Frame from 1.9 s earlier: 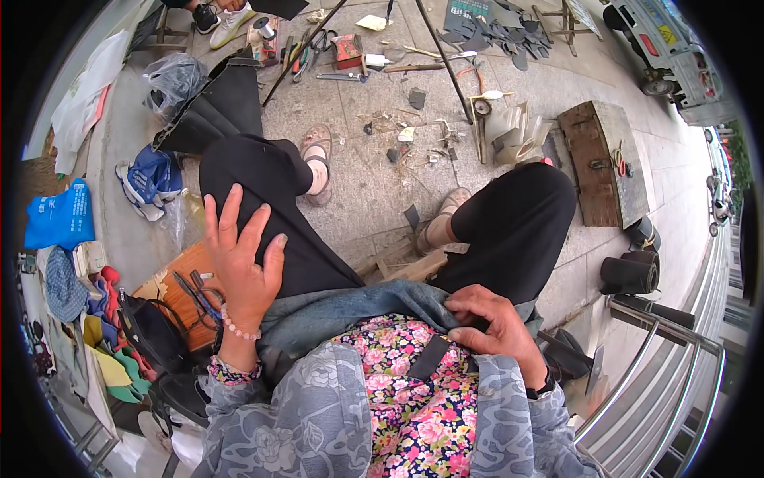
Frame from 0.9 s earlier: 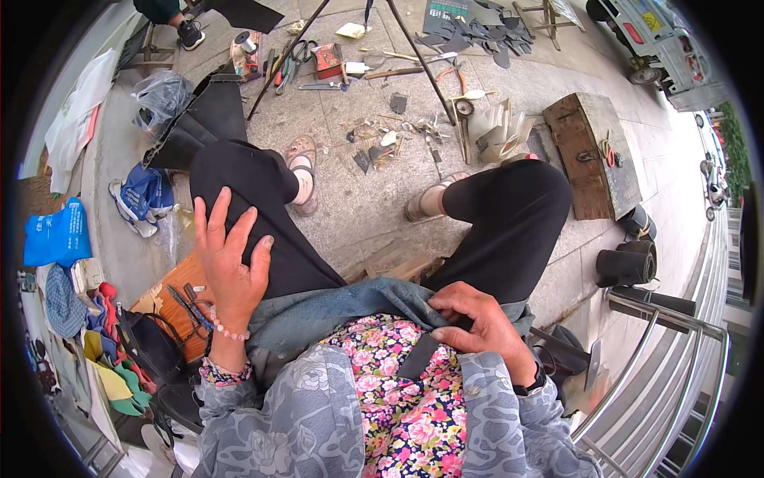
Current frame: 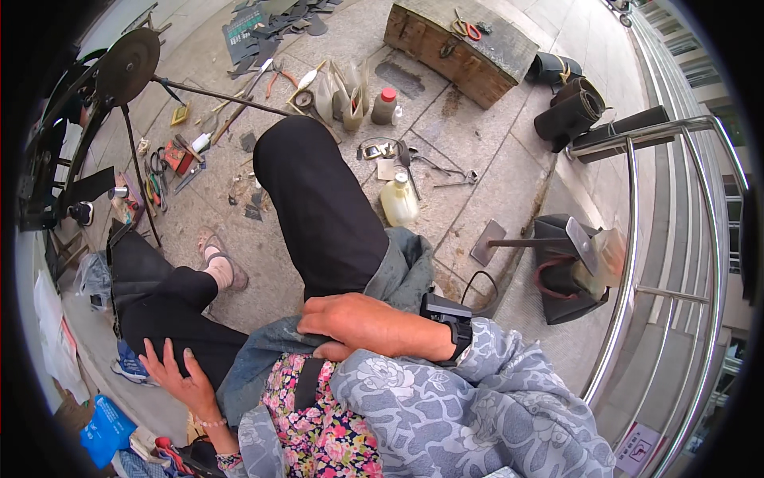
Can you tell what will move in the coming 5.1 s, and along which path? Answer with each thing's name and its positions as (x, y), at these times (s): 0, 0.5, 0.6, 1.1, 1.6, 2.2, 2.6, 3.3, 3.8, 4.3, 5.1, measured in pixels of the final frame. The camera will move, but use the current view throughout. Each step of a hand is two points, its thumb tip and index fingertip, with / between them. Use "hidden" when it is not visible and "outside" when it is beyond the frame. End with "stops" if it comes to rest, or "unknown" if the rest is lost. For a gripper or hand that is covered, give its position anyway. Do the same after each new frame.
yellowish plastic jug: (399, 201) (399, 201) (399, 201) (395, 206) (454, 215) (457, 210) stops
rectangular metal buckle with black leather stub: (388, 149) (388, 149) (388, 149) (388, 149) (388, 149) (388, 149) (399, 162) (418, 183) (404, 187) (406, 194) (401, 166)
translucent square plastic piece: (386, 170) (386, 170) (386, 170) (386, 170) (386, 170) (382, 165) (372, 165) (405, 172) (385, 181) stops
small white plastic scrap: hidden hidden hidden hidden hidden hidden hidden (412, 176) (391, 197) (391, 197) (388, 174)
left hand: (181, 353)/(165, 341) (184, 340)/(168, 324) (184, 341)/(169, 325) (172, 332)/(157, 320) (173, 335)/(159, 320) (145, 350)/(125, 347) (141, 350)/(126, 356) stops
right hand: (324, 356)/(309, 331) (342, 318)/(316, 301) (370, 253)/(346, 234) (400, 220)/(410, 222) (460, 225)/(468, 230) (386, 178)/(390, 157) (383, 174)/(381, 162) (416, 188)/(417, 182) (405, 215)/(410, 212) (405, 199)/(414, 195) (408, 173)/(410, 163)

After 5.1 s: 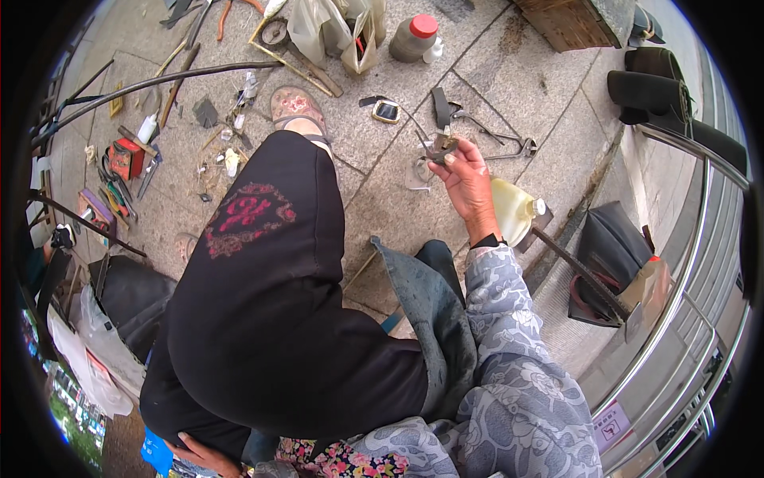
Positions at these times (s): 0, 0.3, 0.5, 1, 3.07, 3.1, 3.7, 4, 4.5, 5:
rectangular metal buckle with black leather stub: (441, 148) (435, 152) (433, 151) (436, 141) (422, 422) (419, 419) (394, 448) (381, 440) (362, 449) (371, 463)
small white plastic scrap: (418, 154) (418, 147) (417, 147) (413, 146) (433, 427) (431, 422) (408, 440) stops
right hand: (450, 158)/(453, 138) (445, 164)/(455, 146) (439, 160)/(442, 139) (453, 125)/(432, 129) (489, 392)/(397, 360) (473, 394)/(380, 366) (430, 412)/(330, 429) (412, 399)/(322, 416) (412, 451)/(356, 403) (391, 423)/(380, 420)

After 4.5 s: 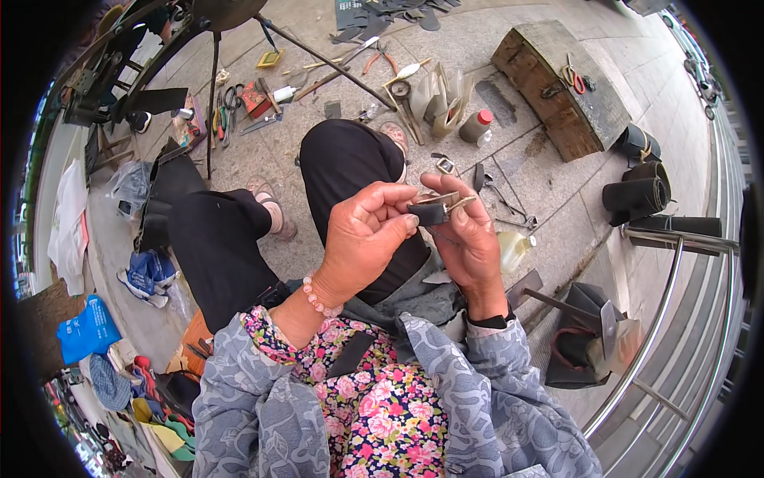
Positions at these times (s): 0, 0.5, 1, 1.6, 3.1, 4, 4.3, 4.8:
rectangular metal buckle with black leather stub: (431, 212) (438, 213) (437, 215) (432, 210) (415, 197) (433, 209) stops
left hand: (413, 222)/(417, 191) (410, 226)/(416, 214) (409, 231)/(416, 223) (412, 224)/(420, 203) (395, 201)/(404, 195) (403, 220)/(418, 207) (406, 221)/(418, 216) (406, 220)/(414, 213)
right hand: (465, 210)/(443, 175) (445, 223)/(448, 195) (447, 218)/(449, 200) (443, 218)/(442, 195) (439, 226)/(445, 215) (456, 211)/(453, 201) (456, 211)/(462, 198) (443, 210)/(450, 199)

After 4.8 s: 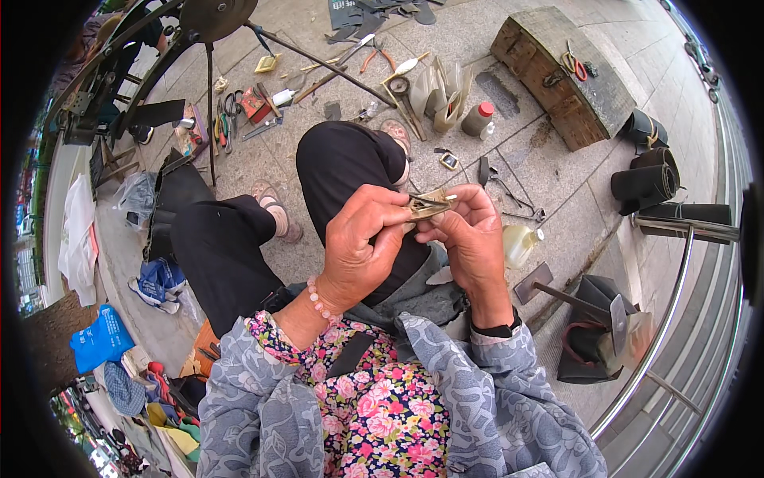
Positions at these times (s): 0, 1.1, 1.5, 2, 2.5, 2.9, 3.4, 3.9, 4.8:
rectangular metal buckle with black leather stub: (429, 207) (398, 195) (408, 201) (411, 204) (403, 190) (402, 187) (415, 205) (422, 217) (426, 215)
left hand: (401, 222)/(407, 215) (385, 201)/(385, 192) (393, 209)/(395, 199) (395, 205)/(400, 200) (370, 190)/(384, 185) (378, 200)/(383, 183) (389, 214)/(398, 195) (394, 222)/(400, 213) (397, 227)/(400, 224)
right hand: (439, 210)/(446, 198) (428, 221)/(422, 208) (436, 216)/(434, 202) (469, 193)/(440, 191) (456, 183)/(424, 182) (454, 200)/(443, 182) (463, 206)/(456, 181) (441, 224)/(438, 213) (433, 241)/(448, 179)

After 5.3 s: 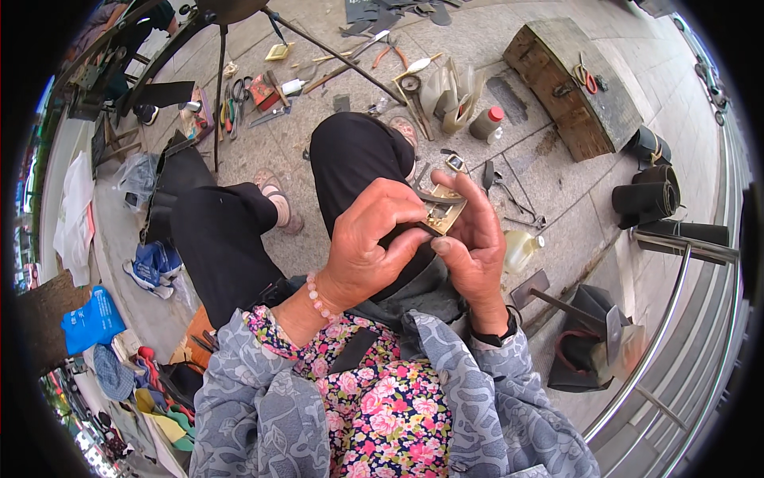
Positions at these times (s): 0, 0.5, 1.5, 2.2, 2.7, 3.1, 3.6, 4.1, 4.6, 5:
rectangular metal buckle with black leather stub: (439, 215) (429, 204) (423, 211) (418, 211) (385, 211) (362, 186) (364, 199) (358, 199) (339, 207) (347, 200)
short dark leather strip: (488, 174) (488, 174) (488, 174) (488, 174) (488, 174) (488, 174) (494, 168) (462, 227) (451, 235) (451, 235)
left hand: (421, 230)/(422, 217) (416, 225)/(427, 187) (412, 210)/(419, 203) (411, 212)/(419, 197) (376, 214)/(378, 199) (352, 185)/(347, 178) (356, 189)/(344, 182) (343, 183)/(344, 175) (319, 184)/(329, 182) (334, 175)/(331, 182)
right hand: (434, 243)/(460, 173) (440, 228)/(457, 181) (446, 214)/(441, 194) (440, 212)/(438, 193) (484, 210)/(476, 194) (479, 207)/(488, 196) (485, 189)/(490, 178) (466, 240)/(464, 235) (453, 218)/(465, 220) (469, 232)/(472, 231)

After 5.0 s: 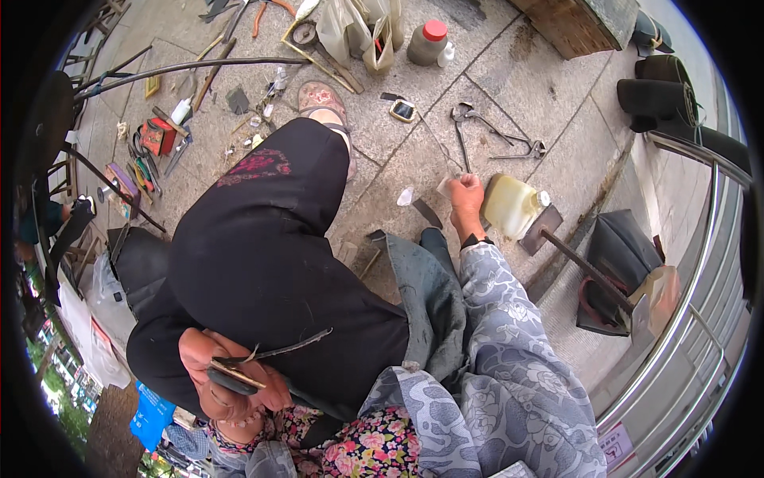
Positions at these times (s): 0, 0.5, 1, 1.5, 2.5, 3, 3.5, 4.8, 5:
rectangular metal buckle with black leather stub: (235, 378) (226, 380) (232, 381) (234, 384) (274, 388) (163, 477) (199, 448) (152, 355) (147, 343)
rounded gold buckle with dark center: (402, 110) (402, 110) (402, 110) (402, 110) (480, 151) hidden outside (141, 371) (137, 353)
thin curled leather trimming: (437, 140) (437, 181) (435, 179) (419, 148) (475, 178) hidden (156, 466) (80, 324) (96, 316)
left hand: (200, 379)/(210, 352) (205, 392)/(207, 359) (211, 394)/(213, 358) (205, 388)/(210, 355) (271, 404)/(265, 379) outside/(148, 467) (207, 456)/(186, 438) (149, 358)/(144, 355) (144, 341)/(139, 340)
right hand: (449, 183)/(454, 180) (424, 220)/(437, 216) (440, 213)/(443, 204) (419, 162)/(425, 153) (488, 140)/(487, 137) outside/(127, 464) (193, 443)/(187, 434) (91, 350)/(90, 336) (107, 337)/(109, 323)

